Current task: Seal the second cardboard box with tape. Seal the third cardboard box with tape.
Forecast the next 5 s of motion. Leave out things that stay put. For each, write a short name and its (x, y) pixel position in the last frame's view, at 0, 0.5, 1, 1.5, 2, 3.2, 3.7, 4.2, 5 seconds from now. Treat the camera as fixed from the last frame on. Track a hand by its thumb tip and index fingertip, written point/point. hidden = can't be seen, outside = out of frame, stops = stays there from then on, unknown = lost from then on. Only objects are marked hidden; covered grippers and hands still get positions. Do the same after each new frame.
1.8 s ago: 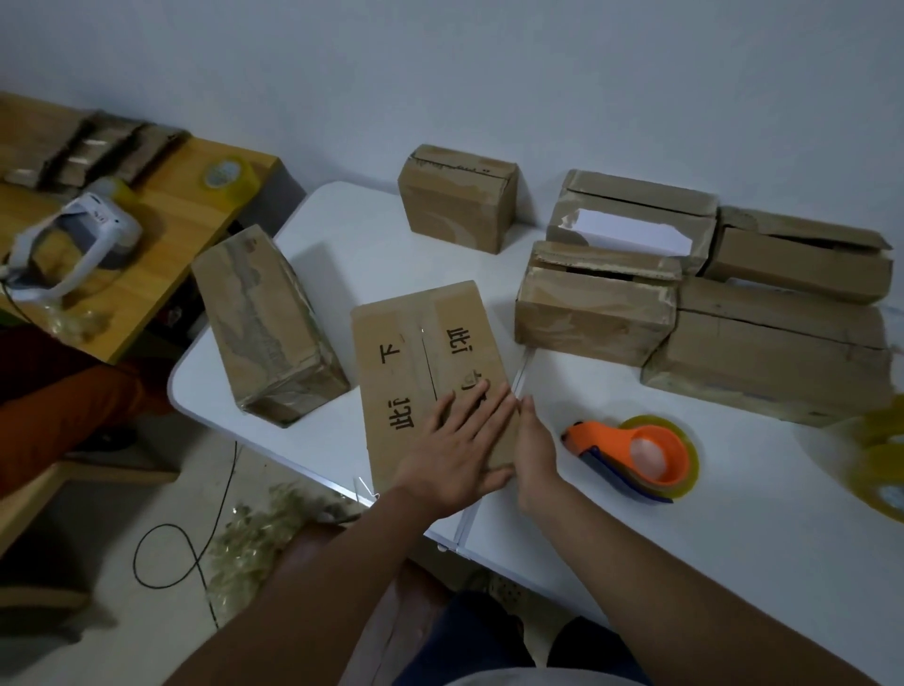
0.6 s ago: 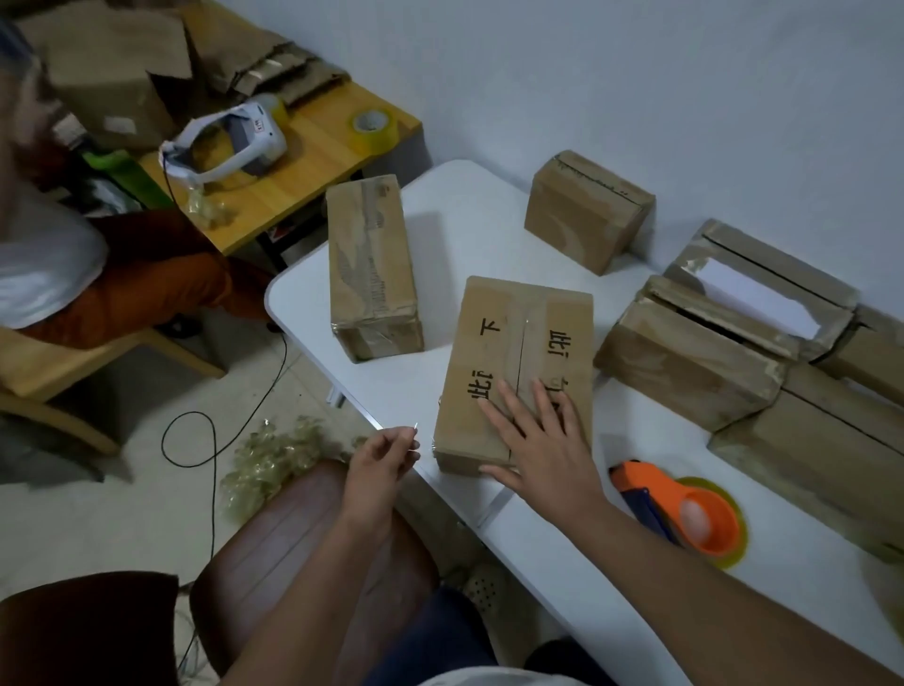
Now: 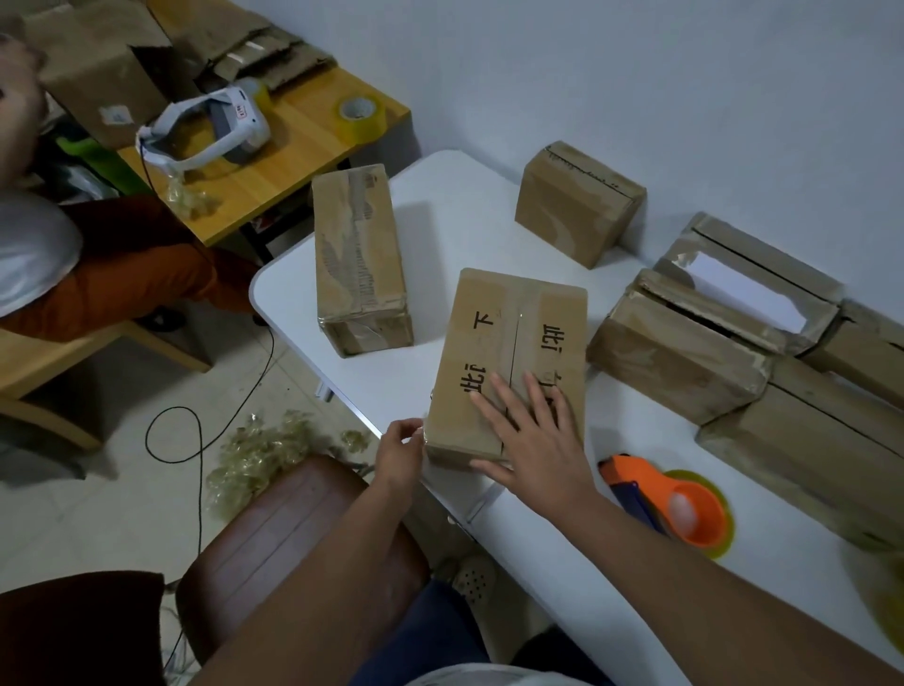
cardboard box with large Chinese characters: (508, 368) (509, 366) (509, 366) (500, 359) (483, 300) (466, 225) stops
small cardboard box with print along its seam: (579, 202) (579, 202) (579, 202) (579, 202) (579, 202) (589, 187) (595, 184) (634, 131) (579, 316)
left hand: (422, 427)/(425, 425) (440, 448)/(436, 400) (439, 451)/(439, 370) (456, 444)/(454, 370) (469, 361)/(507, 319) (571, 196)/(564, 164) (553, 177)/(551, 158) (581, 87)/(576, 76) (487, 296)/(489, 286)
right hand: (474, 459)/(483, 389) (469, 459)/(478, 388) (469, 456)/(478, 386) (461, 443)/(462, 376) (561, 362)/(584, 336) (632, 203)/(641, 209) (610, 200)/(622, 208) (672, 161)/(687, 152) (650, 362)/(659, 352)

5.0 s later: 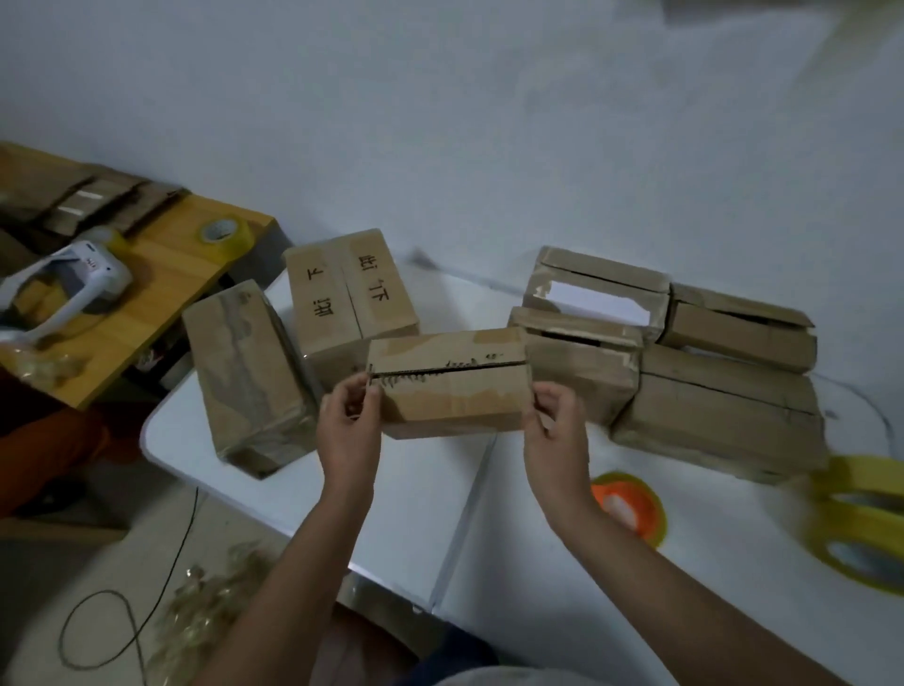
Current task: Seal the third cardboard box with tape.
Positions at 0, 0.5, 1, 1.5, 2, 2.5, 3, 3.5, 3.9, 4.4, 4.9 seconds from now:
small cardboard box with print along its seam: (451, 382) (450, 491) (453, 489) (475, 494) (501, 486) stops
orange and blue tape dispenser: (614, 511) (614, 511) (604, 502) (580, 425) (534, 458) (533, 467) (533, 466) (530, 462) (548, 464) (536, 454) (524, 462)
left hand: (372, 384)/(372, 374) (382, 493)/(367, 468) (444, 520)/(449, 473) (462, 525)/(471, 477) (493, 507)/(499, 471) (462, 429)/(480, 437) (464, 434)/(486, 441) (455, 433)/(470, 438) (409, 440)/(418, 440) (396, 452)/(407, 455) (415, 464)/(420, 470)
right hand: (528, 398)/(533, 386) (526, 496)/(523, 484) (572, 524)/(580, 518) (604, 422)/(600, 435) (533, 439)/(539, 443) (537, 453)/(541, 444) (536, 451)/(544, 446) (531, 447)/(540, 440) (535, 442)/(554, 447) (511, 436)/(543, 441) (491, 437)/(533, 445)

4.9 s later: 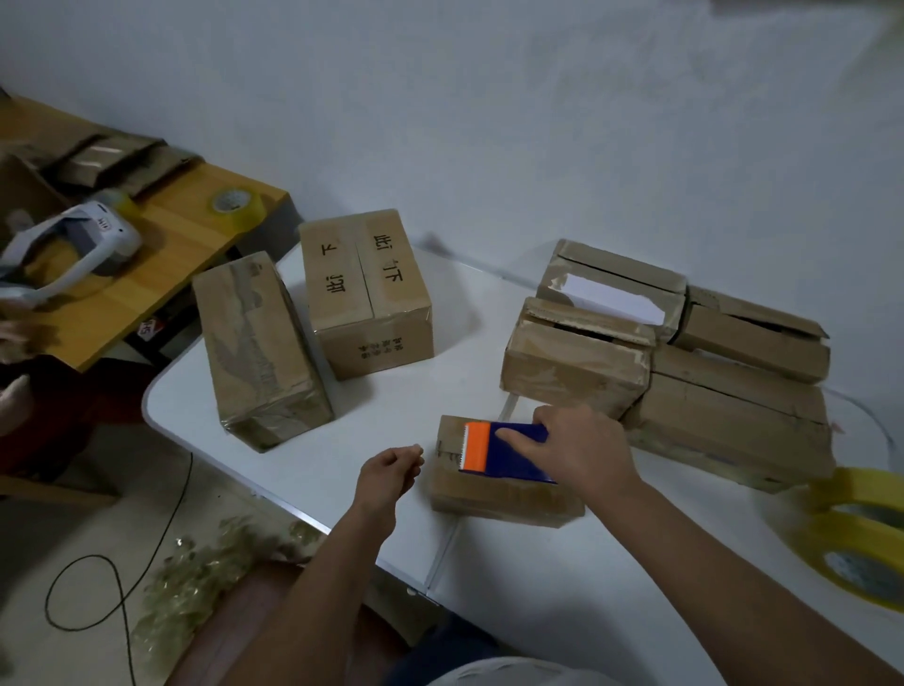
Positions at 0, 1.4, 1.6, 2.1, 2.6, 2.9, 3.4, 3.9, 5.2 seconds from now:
small cardboard box with print along its seam: (507, 474) (511, 476) (508, 471) (494, 474) (489, 478) (469, 470) (464, 471) (473, 473) (469, 459)
orange and blue tape dispenser: (527, 454) (534, 457) (610, 465) (602, 479) (593, 486) (563, 495) (569, 502) (618, 533) (617, 557)
left hand: (418, 448)/(423, 454) (474, 500)/(471, 413) (475, 499)/(470, 413) (452, 503)/(457, 414) (492, 454)/(483, 406) (477, 446)/(476, 398) (490, 452)/(491, 407) (501, 449)/(502, 403) (530, 482)/(512, 427)
right hand: (500, 425)/(542, 437) (500, 431)/(556, 444) (568, 437)/(621, 453) (573, 454)/(607, 470) (575, 459)/(595, 480) (544, 463)/(575, 488) (553, 468)/(579, 496) (597, 500)/(623, 526) (609, 524)/(629, 554)

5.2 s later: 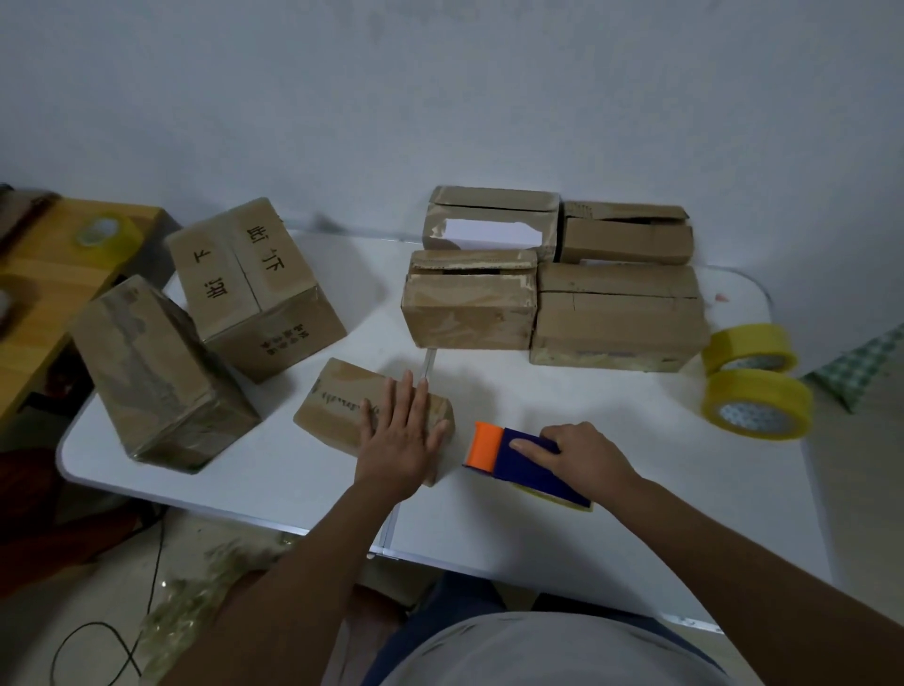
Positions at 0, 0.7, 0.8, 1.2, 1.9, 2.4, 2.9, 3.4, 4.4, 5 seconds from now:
small cardboard box with print along its seam: (373, 417) (372, 415) (373, 414) (370, 414) (383, 404) (383, 405) (395, 404) (421, 375) stops
orange and blue tape dispenser: (530, 464) (519, 463) (514, 460) (515, 464) (513, 422) (513, 422) (515, 422) (516, 419) (517, 441) (522, 435)
left hand: (439, 422)/(416, 378) (445, 423)/(418, 380) (445, 423)/(417, 379) (443, 425)/(417, 378) (413, 475)/(391, 396) (403, 478)/(394, 403) (388, 469)/(400, 421) (421, 419)/(434, 384) (449, 407)/(462, 415) (385, 405)/(394, 412)
right hand: (516, 438)/(544, 459) (507, 443)/(521, 437) (497, 438)/(512, 437) (499, 432)/(518, 442) (498, 441)/(469, 443) (473, 450)/(454, 450) (506, 428)/(506, 420) (533, 404)/(529, 422) (508, 408)/(524, 425) (498, 410)/(522, 418)

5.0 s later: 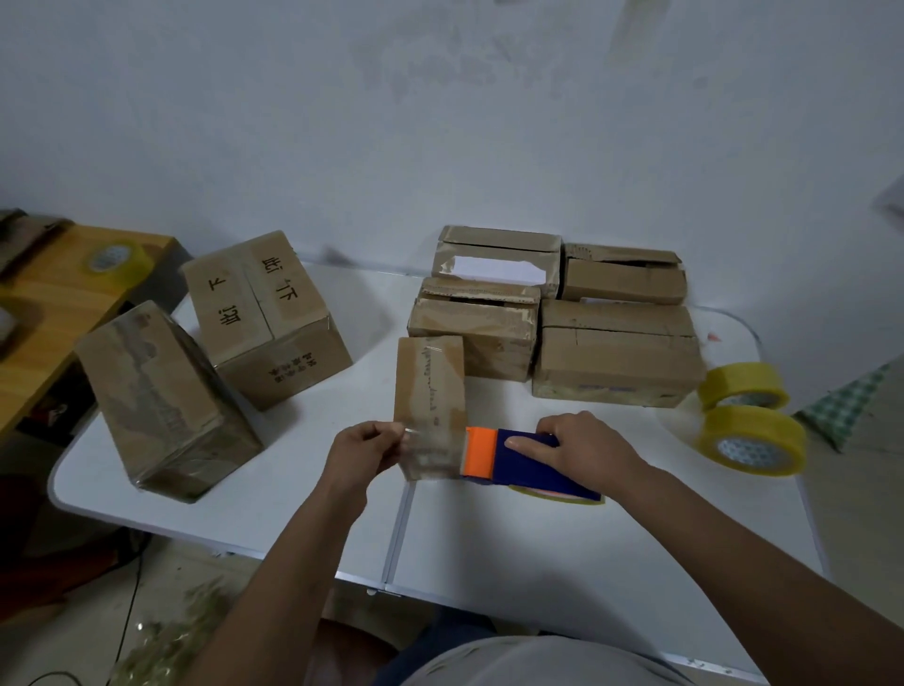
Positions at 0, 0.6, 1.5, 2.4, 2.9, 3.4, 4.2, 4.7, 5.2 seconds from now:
orange and blue tape dispenser: (533, 463) (537, 457) (551, 446) (519, 468) (529, 472) (517, 470) (549, 477) (549, 454) (530, 454)
left hand: (397, 431)/(406, 439) (380, 430)/(385, 437) (402, 433)/(370, 445) (389, 431)/(372, 437) (326, 430)/(325, 412) (392, 446)/(427, 419) (453, 432)/(465, 394) (459, 438)/(447, 390) (462, 440)/(447, 393)
right hand: (510, 437)/(532, 446) (513, 433)/(536, 439) (522, 418)/(560, 438) (489, 440)/(533, 457) (502, 444)/(545, 464) (491, 442)/(532, 466) (529, 453)/(563, 466) (541, 449)/(555, 442) (513, 434)/(536, 433)

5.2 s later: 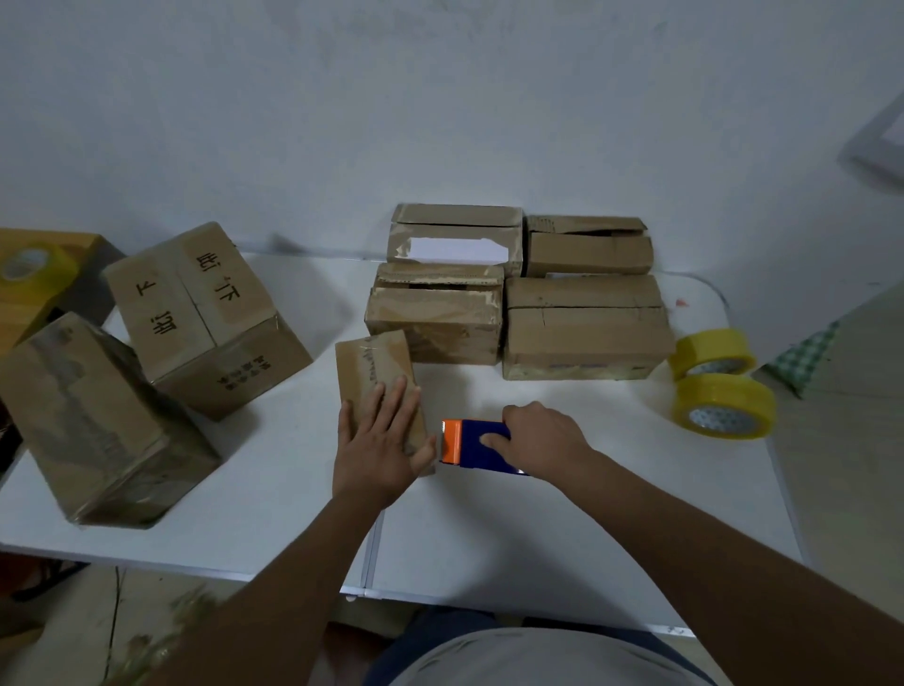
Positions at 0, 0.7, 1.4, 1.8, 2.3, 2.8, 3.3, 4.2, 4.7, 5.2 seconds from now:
small cardboard box with print along its seam: (383, 403) (365, 417) (366, 416) (362, 416) (390, 425) (388, 426) (398, 424) (402, 420) (345, 436) (363, 449)
orange and blue tape dispenser: (501, 446) (501, 422) stops
left hand: (430, 438)/(411, 389) (404, 434)/(388, 392) (420, 459)/(402, 401) (418, 458)/(391, 400) (315, 436)/(318, 415) (337, 490)/(365, 492) (352, 482)/(365, 480) (371, 482)/(384, 461) (390, 448)/(357, 400) (384, 480)/(387, 440)
right hand: (483, 428)/(507, 423) (486, 412)/(486, 391) (425, 434)/(425, 431) (411, 419)/(408, 412) (424, 428)/(425, 420) (378, 501)/(366, 438) (380, 498)/(372, 433) (392, 496)/(374, 427) (391, 410)/(395, 378) (410, 443)/(404, 420)

